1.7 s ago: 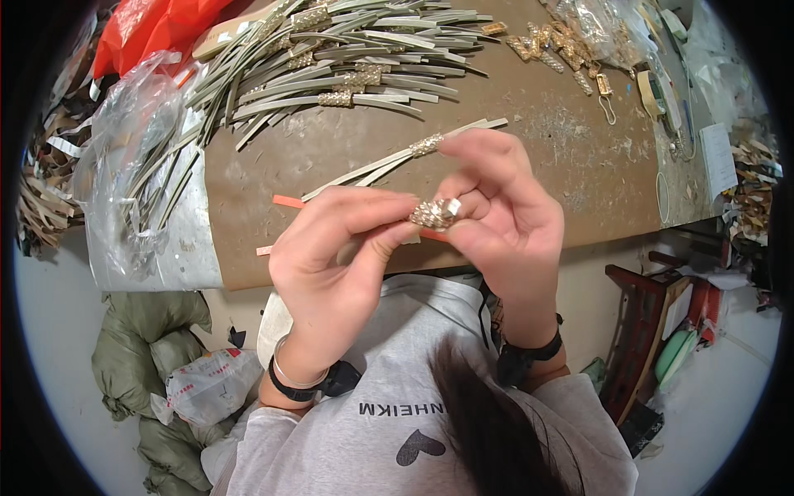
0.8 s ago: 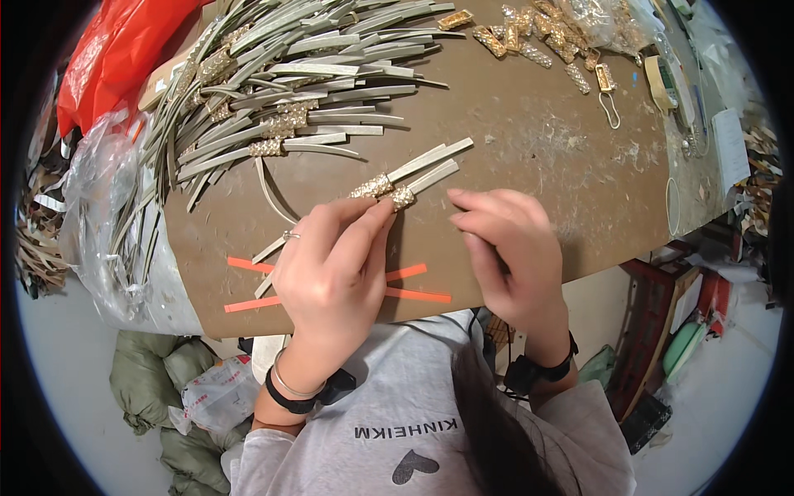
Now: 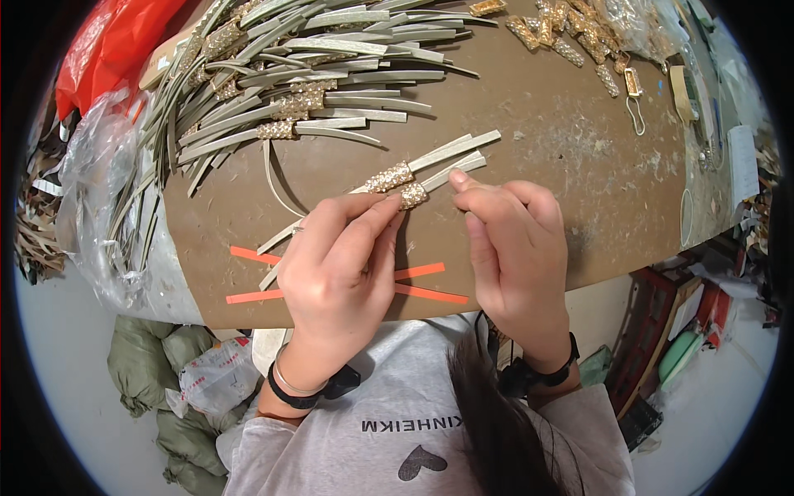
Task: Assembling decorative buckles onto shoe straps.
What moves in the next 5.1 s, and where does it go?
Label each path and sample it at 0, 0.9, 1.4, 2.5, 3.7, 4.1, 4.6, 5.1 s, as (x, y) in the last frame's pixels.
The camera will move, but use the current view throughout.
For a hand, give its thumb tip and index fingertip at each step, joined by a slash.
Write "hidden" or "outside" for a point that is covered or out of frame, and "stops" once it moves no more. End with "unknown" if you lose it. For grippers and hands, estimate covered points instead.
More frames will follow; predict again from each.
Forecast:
pair of grey straps: hidden hidden hidden hidden (142, 211) (287, 320) (397, 284) (427, 290)
left hand: (386, 223)/(391, 201) (384, 226)/(392, 203) (385, 226)/(393, 204) (231, 71)/(239, 34) (151, 251)/(144, 238) (277, 348)/(285, 321) (383, 305)/(385, 285) (411, 306)/(402, 305)
right hand: (475, 224)/(466, 197) (487, 180)/(499, 170) (495, 181)/(502, 174) (560, 159)/(565, 143) (446, 238)/(441, 242) (325, 334)/(284, 277) (436, 287)/(413, 267) (442, 305)/(428, 277)

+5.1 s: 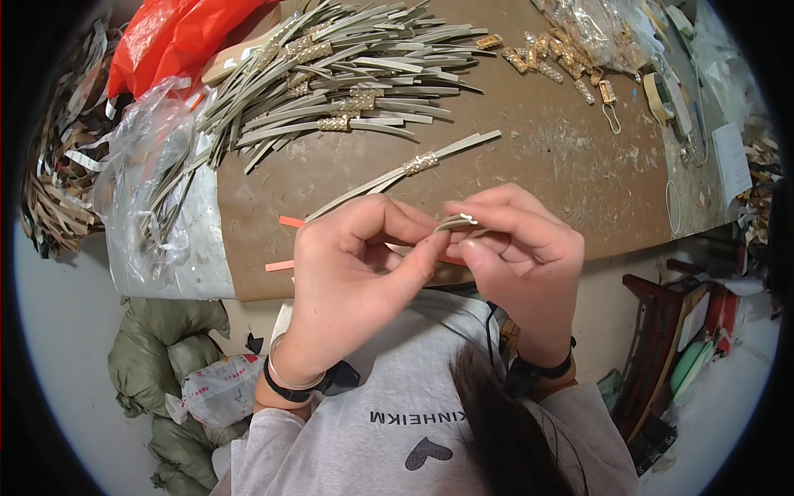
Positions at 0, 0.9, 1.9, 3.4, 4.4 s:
pair of grey straps: (452, 224) (491, 321) (452, 249) (331, 249) (233, 313)
gold rhinestone buckle: hidden hidden (491, 228) (386, 207) (227, 304)
left hand: (439, 240)/(432, 239) (471, 333)/(481, 325) (435, 259)/(442, 248) (310, 257)/(325, 224) (236, 326)/(223, 309)
right hand: (463, 238)/(453, 208) (540, 250)/(533, 242) (502, 237)/(497, 190) (394, 212)/(370, 174) (244, 314)/(234, 312)

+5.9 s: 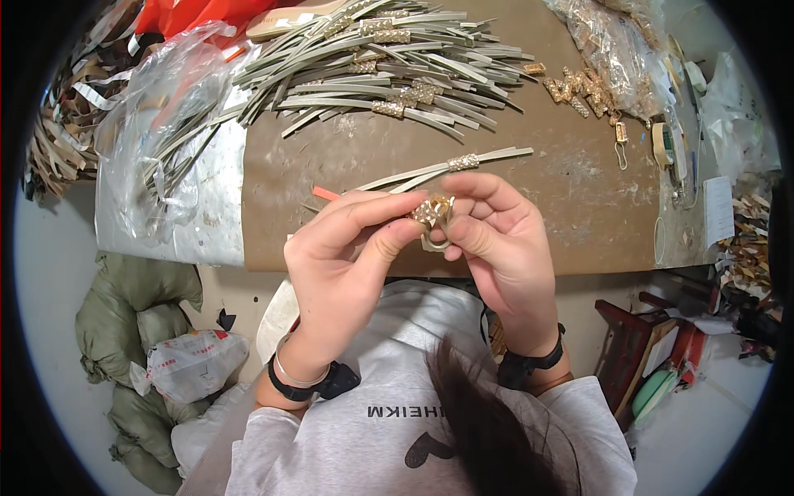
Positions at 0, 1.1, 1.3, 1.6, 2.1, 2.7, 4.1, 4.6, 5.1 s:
pair of grey straps: (431, 241) hidden hidden hidden hidden (434, 227) (491, 195) (480, 175) (478, 174)
gold rhinestone buckle: (432, 212) (415, 222) (414, 227) (418, 226) (425, 226) (430, 224) (488, 197) (474, 178) (473, 176)
left hand: (410, 226)/(415, 195) (399, 225)/(402, 200) (401, 225)/(405, 203) (402, 224)/(410, 205) (404, 222)/(412, 205) (411, 226)/(417, 206) (467, 215)/(477, 197) (461, 190)/(463, 178) (456, 191)/(460, 176)
right hand: (458, 224)/(446, 184) (427, 231)/(425, 215) (428, 229)/(430, 213) (434, 232)/(432, 213) (437, 237)/(443, 221) (443, 219)/(455, 196) (535, 192)/(535, 190) (536, 186)/(534, 175) (507, 201)/(507, 170)

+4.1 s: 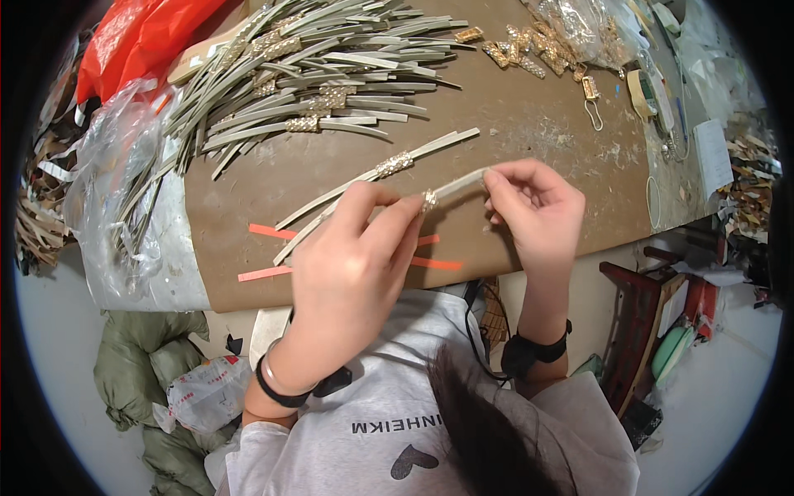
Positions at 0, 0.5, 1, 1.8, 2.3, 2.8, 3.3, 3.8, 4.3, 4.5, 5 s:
pair of grey straps: (434, 196) (422, 173) (419, 172) (416, 177) (417, 175) (416, 179) (414, 173) hidden hidden hidden hidden
gold rhinestone buckle: (427, 201) (415, 178) (413, 176) (409, 180) (411, 179) (409, 184) (407, 176) hidden hidden hidden hidden
pair of grey straps: hidden hidden hidden hidden hidden hidden hidden hidden hidden (129, 182) (148, 185)
single grey strap: hidden hidden hidden hidden hidden hidden hidden hidden (95, 249) (95, 249) (163, 241)
left hand: (407, 225)/(412, 205) (403, 195)/(401, 181) (397, 197)/(397, 180) (395, 200)/(397, 182) (397, 197)/(397, 180) (389, 201)/(394, 183) (391, 196)/(392, 179) (255, 42)/(256, 38) (137, 203)/(132, 193) (125, 200)/(119, 195) (151, 217)/(161, 212)
right hand: (490, 180)/(491, 177) (494, 171)/(491, 159) (460, 195)/(454, 160) (480, 181)/(481, 156) (473, 167)/(476, 163) (488, 156)/(488, 159) (490, 151)/(490, 151) (513, 145)/(504, 129) (527, 146)/(516, 129) (499, 148)/(486, 133) (351, 241)/(326, 226)

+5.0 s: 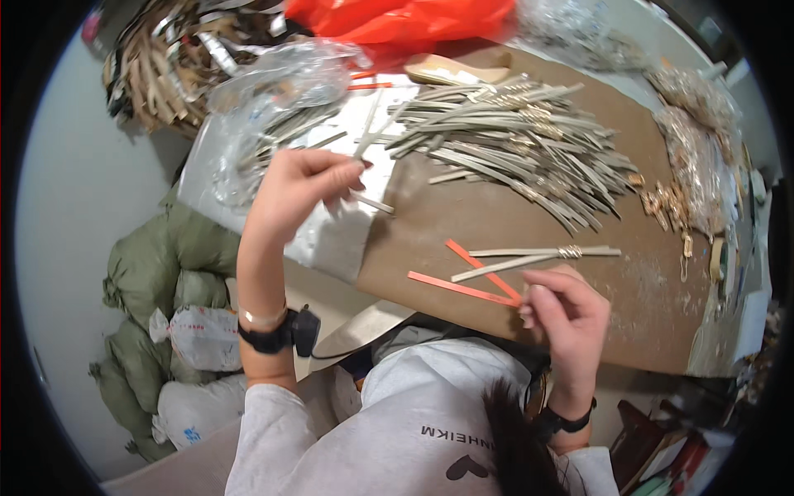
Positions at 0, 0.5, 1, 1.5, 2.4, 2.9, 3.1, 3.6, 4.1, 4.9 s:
pair of grey straps: (366, 143) (563, 286) (588, 301) (588, 301) (602, 335) (582, 347) (592, 321) (545, 329) (551, 324) (565, 312)
gold rhinestone buckle: (687, 246) (687, 246) (687, 246) (687, 246) (687, 246) (678, 233) (683, 243) (676, 243) (656, 261) (589, 313)
single grey strap: (366, 201) (345, 194) stops
left hand: (356, 172)/(360, 173) (552, 302)/(549, 306) (573, 307)/(571, 310) (593, 291)/(592, 304) (592, 337)/(586, 340) (576, 350)/(573, 345) (582, 329)/(578, 326) (538, 334)/(538, 324) (543, 331)/(542, 320) (553, 317)/(550, 307)
right hand: (542, 288)/(529, 270) (571, 279)/(558, 267) (605, 296)/(617, 261) (609, 297)/(613, 287) (624, 317)/(634, 310) (678, 241)/(682, 234) (686, 249)/(688, 242) (677, 255)/(685, 246) (723, 271)/(721, 267) (585, 322)/(595, 299)

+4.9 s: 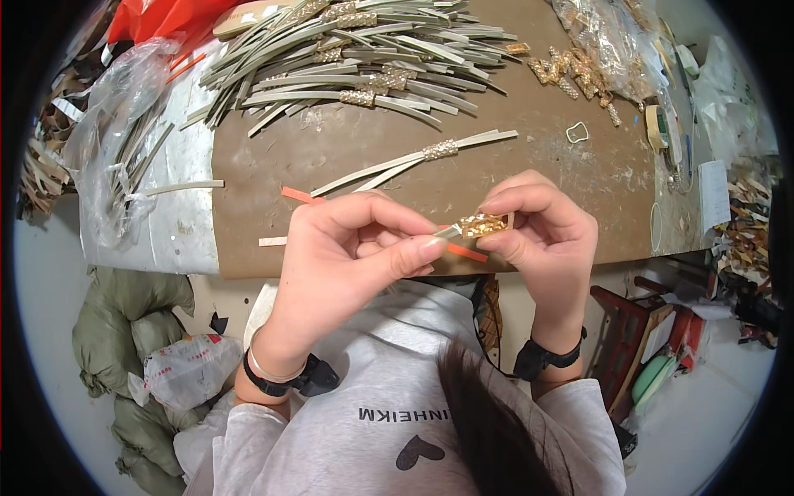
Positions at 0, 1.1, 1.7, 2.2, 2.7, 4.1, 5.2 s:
pair of grey straps: (447, 233) (435, 243) (389, 284) (386, 275) (387, 279) (418, 234) (439, 198)
gold rhinestone buckle: (484, 226) (455, 233) (445, 222) (431, 209) (429, 158) (421, 208) (433, 197)
left hand: (430, 244)/(423, 232) (422, 262)/(425, 243) (413, 241)/(415, 218) (405, 225)/(407, 201) (405, 191)/(405, 170) (391, 209)/(408, 191) (393, 211)/(411, 181)
right hand: (483, 238)/(486, 205) (472, 238)/(473, 211) (455, 226)/(450, 202) (445, 216)/(436, 190) (443, 187)/(447, 170) (437, 226)/(444, 127) (456, 214)/(488, 105)

